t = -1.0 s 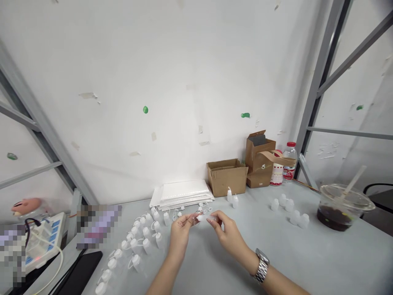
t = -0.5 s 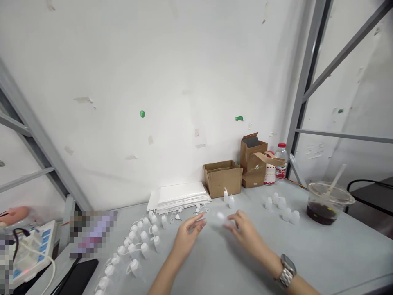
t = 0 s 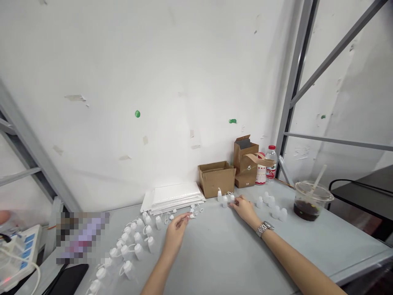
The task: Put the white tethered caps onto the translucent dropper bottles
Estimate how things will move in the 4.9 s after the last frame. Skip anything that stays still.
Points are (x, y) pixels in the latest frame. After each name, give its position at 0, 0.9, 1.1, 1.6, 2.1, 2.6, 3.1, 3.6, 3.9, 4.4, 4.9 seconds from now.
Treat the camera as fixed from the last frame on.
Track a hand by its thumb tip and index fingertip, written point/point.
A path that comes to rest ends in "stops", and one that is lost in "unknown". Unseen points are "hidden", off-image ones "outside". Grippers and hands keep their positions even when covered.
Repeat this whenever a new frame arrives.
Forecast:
translucent dropper bottle: (259, 202) (256, 196) (255, 196) (223, 225) (197, 225) (200, 218) (201, 217) (196, 222) stops
thin white tether strap: hidden hidden hidden hidden hidden hidden hidden (180, 215) (177, 215) (184, 216) (183, 224)
left hand: (189, 216)/(191, 214) (196, 226)/(192, 209) (190, 224)/(189, 212) (169, 224)/(174, 212) (167, 227)/(174, 216) (175, 218)/(179, 216) (182, 220)/(184, 212) (182, 215)/(184, 214) (181, 211)/(183, 211) (191, 216)/(194, 216) (194, 216)/(195, 214)
right hand: (231, 202)/(233, 205) (256, 197)/(256, 197) (256, 196)/(253, 196) (222, 217)/(223, 218) (196, 231)/(195, 228) (196, 223)/(202, 227) (197, 221)/(201, 226) (193, 225)/(195, 230) (192, 225)/(197, 232) (190, 232)/(194, 237) (190, 225)/(192, 234)

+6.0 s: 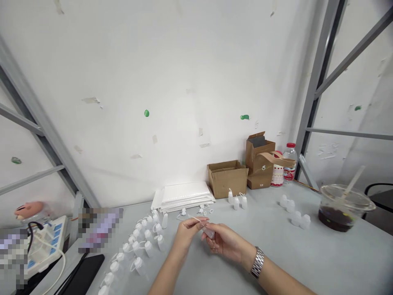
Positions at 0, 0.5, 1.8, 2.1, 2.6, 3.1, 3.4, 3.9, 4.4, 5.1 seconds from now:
translucent dropper bottle: (209, 232) (203, 226) (203, 225) (204, 225) (204, 227) (203, 228) (202, 226) (204, 219) (206, 214) (205, 222)
thin white tether strap: (203, 223) (201, 216) (200, 216) (200, 217) (198, 213) (199, 214) (197, 212) (201, 211) (203, 207) (195, 213)
left hand: (205, 222)/(206, 222) (197, 214)/(199, 213) (201, 219)/(204, 215) (199, 218)/(204, 216) (199, 218)/(206, 217) (198, 217)/(204, 216) (197, 215)/(203, 216) (196, 212)/(199, 213) (197, 222)/(198, 220) (197, 215)/(197, 214)
right hand: (205, 222)/(203, 238) (201, 233)/(202, 239) (200, 227)/(205, 239) (200, 226)/(205, 239) (207, 226)/(202, 235) (205, 226)/(201, 237) (205, 223)/(202, 233) (207, 218)/(206, 227) (209, 215)/(206, 223) (202, 226)/(202, 226)

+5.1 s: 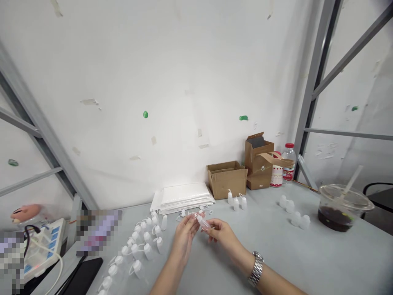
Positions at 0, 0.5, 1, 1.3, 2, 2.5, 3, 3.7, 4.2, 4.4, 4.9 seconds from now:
white nozzle cap: (198, 217) (197, 219) (199, 221) (196, 218) (196, 221) (196, 222) (198, 225) stops
right hand: (201, 228)/(202, 227) (203, 231)/(202, 229) (204, 221)/(203, 236) (203, 224)/(204, 231) (202, 230)/(200, 217) (204, 231)/(196, 220) (204, 235)/(197, 223) (205, 233)/(199, 220) (204, 235)/(198, 221) (204, 236)/(198, 223) (204, 237)/(198, 225)

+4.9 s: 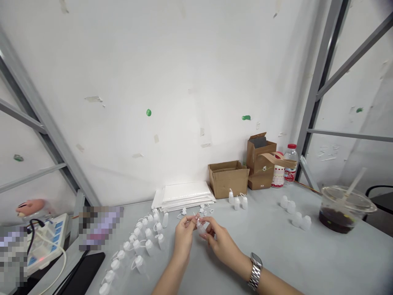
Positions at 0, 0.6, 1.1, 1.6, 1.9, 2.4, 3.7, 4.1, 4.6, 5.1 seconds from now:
translucent dropper bottle: (202, 229) (202, 229) (202, 229) (203, 223) (205, 222) (206, 222) (209, 215) (208, 212) (207, 212) (202, 221)
thin white tether strap: hidden hidden hidden hidden hidden hidden (202, 209) (197, 210) (197, 206) (190, 212)
white nozzle cap: (199, 223) (199, 224) (199, 223) (199, 218) (200, 218) (200, 218) (204, 212) (203, 209) (203, 209) (196, 218)
left hand: (199, 215)/(199, 218) (200, 215)/(199, 219) (199, 214)/(198, 217) (197, 214)/(199, 215) (198, 215)/(199, 214) (199, 215)/(201, 213) (203, 219)/(204, 223) (193, 212)/(192, 207) (189, 211)/(190, 206) (186, 210)/(188, 207)
right hand: (205, 234)/(199, 223) (205, 235)/(199, 223) (204, 234)/(198, 223) (203, 224)/(204, 223) (204, 225)/(206, 225) (206, 221)/(205, 223) (213, 211)/(212, 223) (213, 211)/(213, 221) (213, 213)/(211, 219) (207, 221)/(206, 226)

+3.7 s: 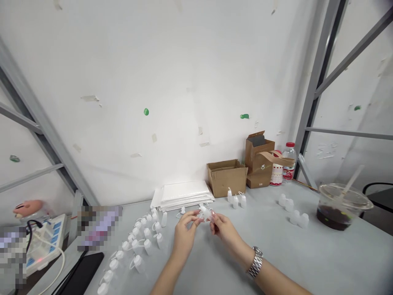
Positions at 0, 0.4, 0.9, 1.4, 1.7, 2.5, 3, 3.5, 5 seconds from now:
translucent dropper bottle: (208, 214) (207, 211) (206, 211) (201, 220) (199, 221) (202, 217) (203, 219) (251, 203) (250, 202)
translucent dropper bottle: (295, 217) (295, 217) (295, 217) (295, 217) (295, 217) (295, 217) (295, 217) (295, 217) (304, 221)
thin white tether strap: (200, 208) (196, 209) (195, 205) (188, 211) (186, 213) (191, 212) (194, 214) hidden hidden
white nozzle cap: (203, 211) (202, 208) (201, 208) (195, 217) (193, 220) (196, 215) (197, 216) (251, 199) (250, 198)
left hand: (201, 218)/(203, 222) (191, 211)/(191, 206) (188, 210)/(188, 205) (184, 210)/(186, 207) (185, 210)/(185, 207) (190, 210)/(190, 209) (193, 212)/(195, 212) (196, 212)/(196, 205) (202, 222)/(201, 219)
right hand: (212, 210)/(210, 222) (211, 210)/(212, 220) (211, 212)/(209, 218) (205, 220)/(205, 225) (204, 223)/(203, 226) (206, 220)/(205, 222) (206, 221)/(205, 224) (244, 208)/(247, 213) (297, 216)/(302, 219)

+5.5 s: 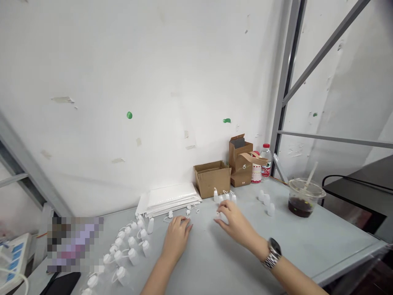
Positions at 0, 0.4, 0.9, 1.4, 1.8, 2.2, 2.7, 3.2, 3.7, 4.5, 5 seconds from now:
translucent dropper bottle: (222, 217) (200, 219) (199, 223) (199, 221) (198, 220) (197, 221) (193, 226) (191, 227) (190, 228) stops
thin white tether strap: hidden (184, 224) (184, 224) (184, 227) (181, 222) (181, 216) (182, 220) (183, 219) stops
left hand: (190, 225)/(192, 221) (183, 227)/(185, 219) (176, 225)/(185, 217) (176, 222)/(182, 219) (182, 218)/(182, 214) (183, 215)/(182, 216) (180, 217)/(181, 215) (183, 217)/(182, 216) (184, 218)/(183, 216) (186, 217)/(186, 218) (186, 217)/(187, 217)
right hand: (217, 217)/(217, 214) (198, 214)/(199, 217) (197, 221)/(200, 224) (199, 222)/(201, 224) (197, 224)/(199, 224) (197, 225)/(198, 226) (192, 230)/(194, 229) (190, 231)/(190, 229) (189, 233)/(188, 230) (184, 230)/(187, 230) (186, 230)/(185, 227)

